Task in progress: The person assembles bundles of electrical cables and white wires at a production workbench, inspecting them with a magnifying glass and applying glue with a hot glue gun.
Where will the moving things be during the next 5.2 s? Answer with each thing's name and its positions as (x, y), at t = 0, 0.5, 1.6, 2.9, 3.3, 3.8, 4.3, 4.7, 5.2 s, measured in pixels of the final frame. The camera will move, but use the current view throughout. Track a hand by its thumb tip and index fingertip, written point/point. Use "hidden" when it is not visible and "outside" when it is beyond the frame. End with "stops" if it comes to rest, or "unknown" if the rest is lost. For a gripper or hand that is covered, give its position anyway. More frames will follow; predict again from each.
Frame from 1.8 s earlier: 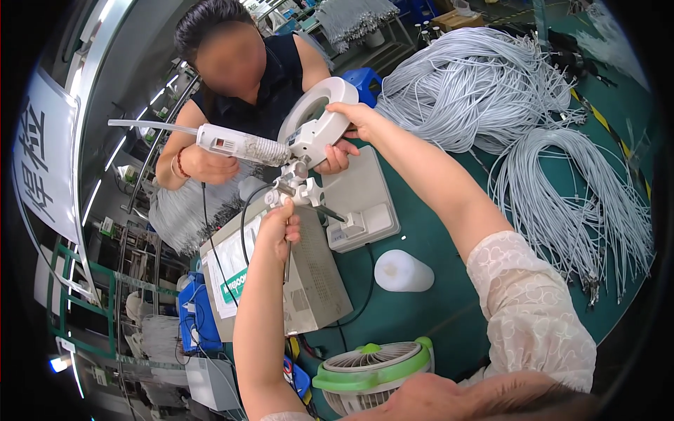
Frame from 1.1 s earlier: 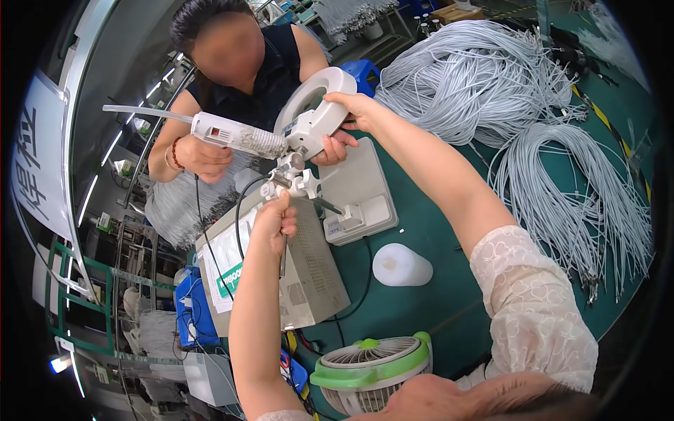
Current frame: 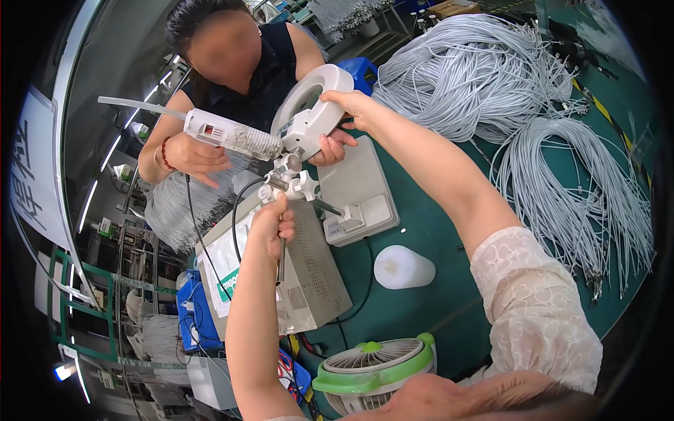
right hand: (320, 94)/(329, 96) (318, 95)/(327, 97) (319, 95)/(329, 96) (320, 93)/(324, 95) (339, 104)/(326, 102) (356, 116)/(331, 109) (357, 120)/(333, 109) (364, 119)/(332, 110) (356, 116)/(327, 110)

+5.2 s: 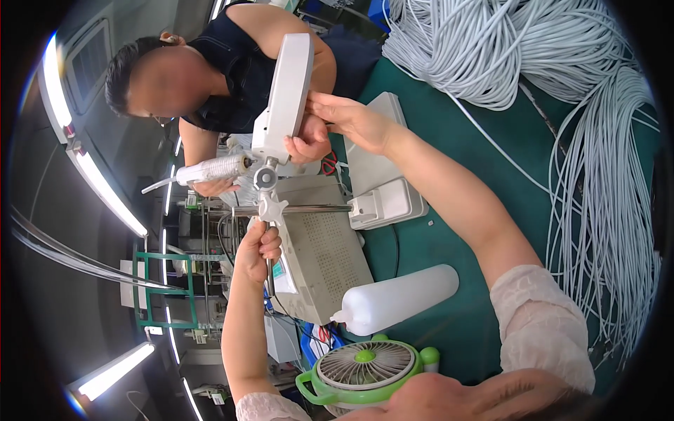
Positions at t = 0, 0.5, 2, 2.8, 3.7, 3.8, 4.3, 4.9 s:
white magnifying lamp on stand: (273, 200) (271, 202) (272, 202) (272, 204) (271, 192) (270, 192) (271, 190) (272, 184)
left hand: (257, 220)/(264, 225) (257, 222)/(262, 229) (255, 223)/(262, 228) (256, 223)/(262, 230) (255, 209)/(262, 213) (254, 209)/(261, 213) (256, 207)/(263, 208) (256, 201)/(263, 202)
right hand: (315, 105)/(292, 100) (311, 108)/(291, 105) (314, 104)/(290, 103) (318, 107)/(294, 104) (321, 102)/(302, 97) (321, 101)/(304, 95) (367, 167)/(363, 147) (368, 169)/(364, 156)

